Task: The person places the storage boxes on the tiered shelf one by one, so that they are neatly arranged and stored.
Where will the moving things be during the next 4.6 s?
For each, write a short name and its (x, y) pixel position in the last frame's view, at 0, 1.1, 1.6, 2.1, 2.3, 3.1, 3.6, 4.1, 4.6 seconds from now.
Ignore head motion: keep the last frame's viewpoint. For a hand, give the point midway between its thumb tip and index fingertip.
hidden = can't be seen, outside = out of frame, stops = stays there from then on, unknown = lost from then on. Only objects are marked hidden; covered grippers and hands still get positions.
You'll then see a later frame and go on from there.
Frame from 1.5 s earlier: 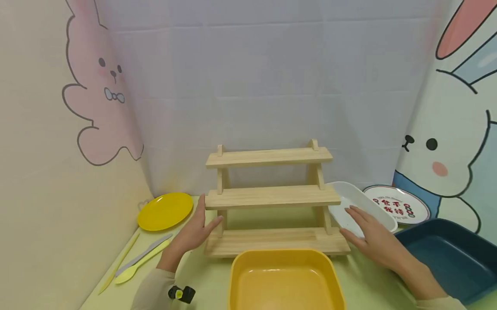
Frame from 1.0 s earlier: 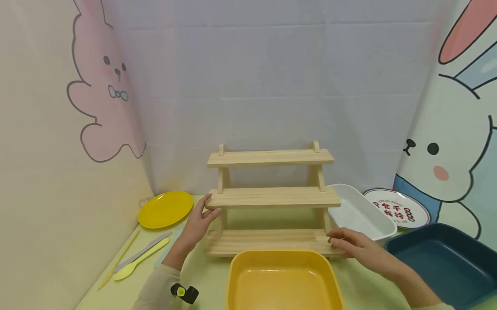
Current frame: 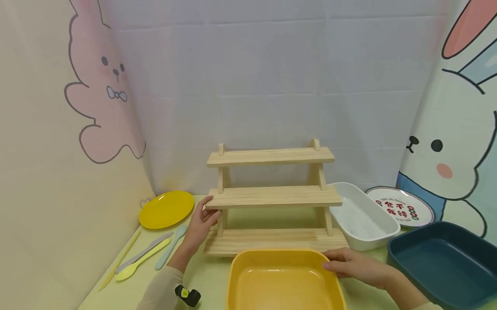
yellow storage box: (286, 286) (299, 291) (303, 290) (302, 290) (300, 290) (308, 281) (303, 247) (300, 212) (288, 166)
right hand: (319, 262) (316, 257) (315, 253) (315, 251) (313, 249) (324, 234) (336, 204) (334, 173) (321, 135)

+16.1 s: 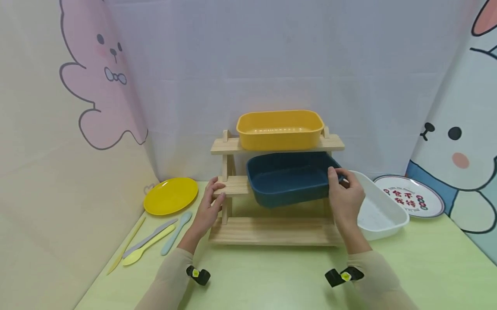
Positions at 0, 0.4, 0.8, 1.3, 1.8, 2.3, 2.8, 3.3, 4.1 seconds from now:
dark blue storage box: (294, 178) (283, 177) (283, 175) stops
right hand: (331, 170) (315, 170) (311, 171) (308, 171) stops

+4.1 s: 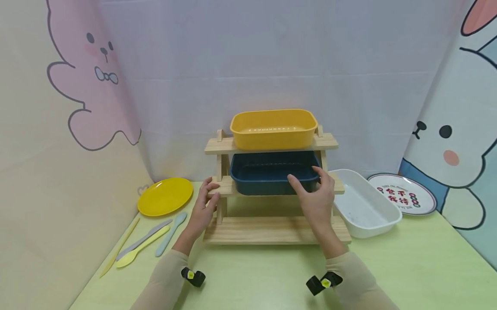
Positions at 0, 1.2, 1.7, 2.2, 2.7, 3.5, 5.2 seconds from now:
white storage box: (365, 203) (365, 203) (365, 203) (364, 204) (364, 204) (367, 205) (387, 198)
right hand: (300, 172) (385, 176) (408, 192) (401, 208) (398, 208) (403, 209) (435, 206)

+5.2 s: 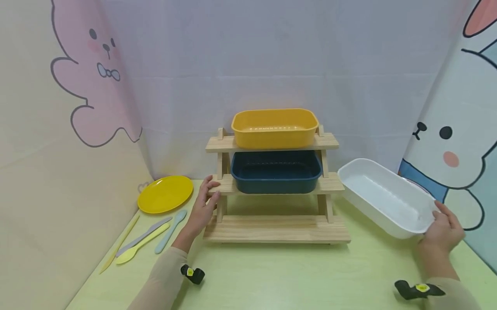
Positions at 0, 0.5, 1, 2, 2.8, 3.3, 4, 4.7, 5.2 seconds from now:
white storage box: (387, 198) (388, 188) (391, 175) (326, 223) (292, 232) (283, 225) (278, 221) (278, 218) (278, 216)

